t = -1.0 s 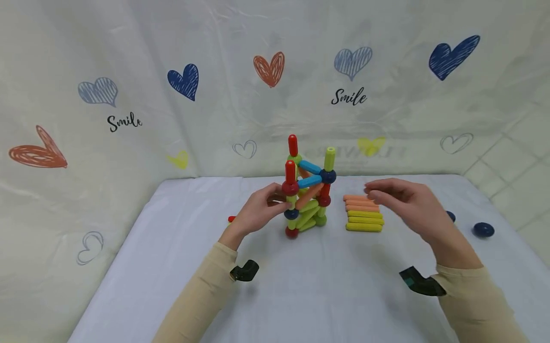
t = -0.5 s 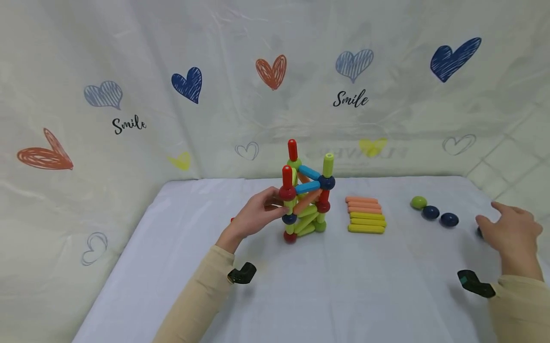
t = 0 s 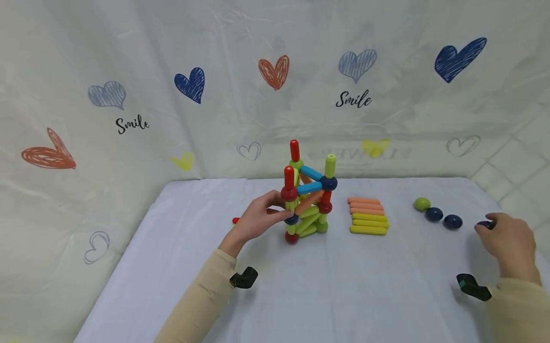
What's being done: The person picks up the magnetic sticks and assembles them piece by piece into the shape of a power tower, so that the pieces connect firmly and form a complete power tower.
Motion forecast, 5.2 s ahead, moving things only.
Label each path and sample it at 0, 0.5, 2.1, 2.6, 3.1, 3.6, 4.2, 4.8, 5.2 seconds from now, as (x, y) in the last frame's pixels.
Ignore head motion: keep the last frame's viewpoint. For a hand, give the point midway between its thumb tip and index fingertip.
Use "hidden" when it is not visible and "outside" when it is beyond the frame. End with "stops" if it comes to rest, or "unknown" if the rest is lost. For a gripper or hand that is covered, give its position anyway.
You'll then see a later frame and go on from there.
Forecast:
dark blue magnetic ball: (447, 206) (404, 178) (336, 152) (336, 153) (336, 153) (336, 153) (336, 153) (321, 181) (321, 181)
dark blue magnetic ball: (453, 222) (453, 222) (453, 222) (453, 222) (453, 222) (446, 211) (340, 225) (346, 252) (360, 168)
left hand: (298, 207) (293, 197) (297, 189) (297, 190) (297, 190) (296, 189) (297, 189) (292, 184) (292, 184)

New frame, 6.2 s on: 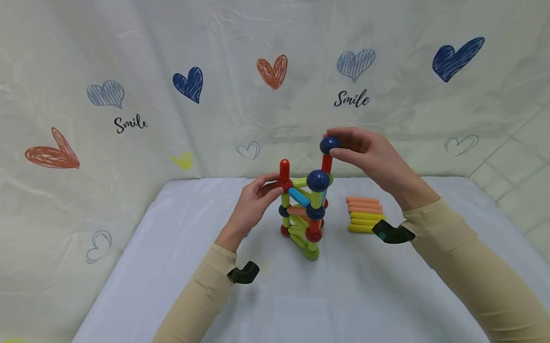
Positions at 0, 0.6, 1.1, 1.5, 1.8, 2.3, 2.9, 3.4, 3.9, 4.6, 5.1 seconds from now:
dark blue magnetic ball: (318, 180) (318, 180) (318, 180) (318, 180) (318, 180) (340, 157) (335, 136) (333, 135) (333, 135) (316, 139) (316, 140)
dark blue magnetic ball: (329, 146) (329, 145) (329, 145) (329, 145) (329, 145) (299, 137) (289, 146) (289, 147) (289, 147) (291, 169) (291, 167)
dark blue magnetic ball: (430, 212) (430, 212) (428, 212) (356, 240) (317, 265) (337, 234) (341, 200) (341, 162) (332, 163) (341, 162) (342, 163)
left hand: (290, 183) (290, 183) (291, 183) (291, 182) (291, 183) (296, 197) (307, 195) (295, 172) (296, 177) (300, 196) (301, 198)
right hand: (340, 142) (434, 190) (435, 217) (363, 240) (320, 267) (340, 236) (345, 201) (349, 162) (339, 163) (352, 160) (371, 183)

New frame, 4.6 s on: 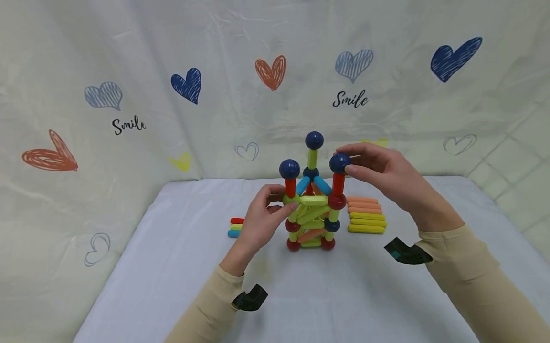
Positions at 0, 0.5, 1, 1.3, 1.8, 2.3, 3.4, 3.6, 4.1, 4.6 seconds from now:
dark blue magnetic ball: (315, 140) (314, 140) (314, 140) (314, 140) (311, 140) (298, 143) stops
dark blue magnetic ball: (290, 170) (290, 168) (290, 168) (290, 168) (292, 171) (310, 177) stops
dark blue magnetic ball: (339, 163) (340, 163) (340, 163) (340, 163) (341, 162) (338, 151) stops
long yellow magnetic stick: (366, 230) (366, 230) (365, 232) (363, 243) (337, 256) (342, 231) (326, 180) stops
left hand: (298, 197) (299, 199) (299, 198) (299, 198) (301, 201) (311, 208) (311, 208) (311, 208) (316, 209) (318, 207)
right hand: (350, 161) (370, 183) (377, 235) (372, 249) (342, 259) (349, 233) (332, 181) (331, 182) (361, 179) (356, 209)

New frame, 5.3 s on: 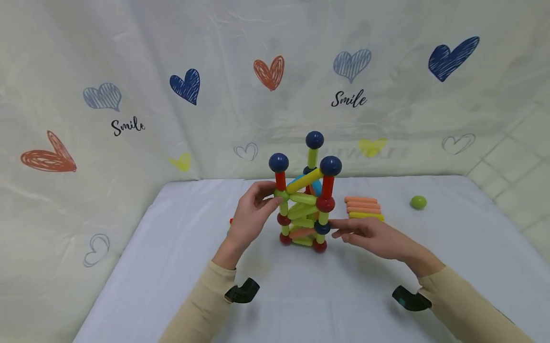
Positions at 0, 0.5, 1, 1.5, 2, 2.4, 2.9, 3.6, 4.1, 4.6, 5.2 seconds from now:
dark blue magnetic ball: (315, 140) (327, 149) (327, 149) (327, 149) (327, 149) (327, 149) (327, 149) (327, 149) (332, 153) (326, 169) (306, 185)
dark blue magnetic ball: (278, 163) (276, 155) (276, 154) (276, 154) (276, 154) (276, 154) (276, 154) (276, 154) (281, 151) (299, 141) (319, 149)
dark blue magnetic ball: (331, 166) (314, 179) (314, 178) (314, 178) (314, 178) (314, 178) (314, 178) (314, 178) (309, 179) (279, 169) (274, 162)
long yellow magnetic stick: (304, 181) (295, 183) (294, 183) (294, 183) (294, 183) (294, 183) (294, 183) (294, 183) (293, 181) (294, 172) (295, 172)
long yellow magnetic stick: hidden hidden (364, 230) (337, 192) (323, 182) (321, 181) (321, 179) (322, 175) (320, 180) (300, 185) (288, 188)
left hand: (287, 192) (282, 183) (281, 183) (282, 183) (282, 183) (282, 183) (282, 183) (298, 206) (310, 213) (286, 196) (286, 188)
right hand: (343, 232) (354, 235) (375, 232) (343, 194) (329, 183) (327, 184) (326, 185) (337, 176) (335, 184) (338, 201) (329, 220)

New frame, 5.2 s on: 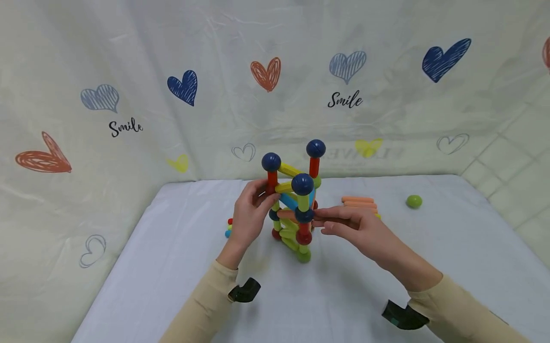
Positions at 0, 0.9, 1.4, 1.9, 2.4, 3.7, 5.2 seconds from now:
magnetic stick tower: (296, 205) (296, 207) (296, 206) (296, 207) (296, 206) (296, 207) (296, 188)
dark blue magnetic ball: (302, 184) (295, 187) (295, 187) (295, 187) (295, 187) (295, 187) (270, 155)
dark blue magnetic ball: (271, 162) (271, 160) (271, 160) (271, 160) (271, 160) (271, 160) (290, 134)
long yellow magnetic stick: (292, 171) (293, 172) (293, 172) (293, 172) (293, 172) (293, 172) (301, 155)
long yellow magnetic stick: (285, 188) (280, 188) (280, 188) (280, 188) (280, 188) (280, 188) (285, 160)
long yellow magnetic stick: (376, 215) (360, 216) (354, 224) (321, 190) (313, 185) (309, 184) (296, 171)
left hand: (283, 187) (292, 208) (307, 218) (307, 218) (307, 218) (307, 218) (281, 186)
right hand: (326, 219) (367, 219) (362, 227) (328, 192) (320, 184) (317, 185) (332, 188)

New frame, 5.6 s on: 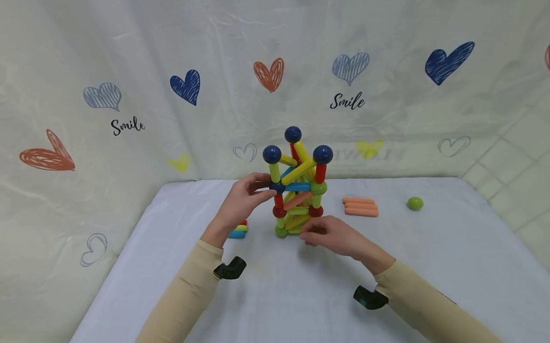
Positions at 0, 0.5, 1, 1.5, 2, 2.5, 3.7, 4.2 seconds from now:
short light blue magnetic stick: (236, 234) (236, 234) (232, 234) (235, 237) (265, 259) (334, 228) (308, 141) (306, 144)
right hand: (308, 235) (249, 247) (242, 252) (244, 249) (271, 265) (337, 229) (317, 137) (315, 140)

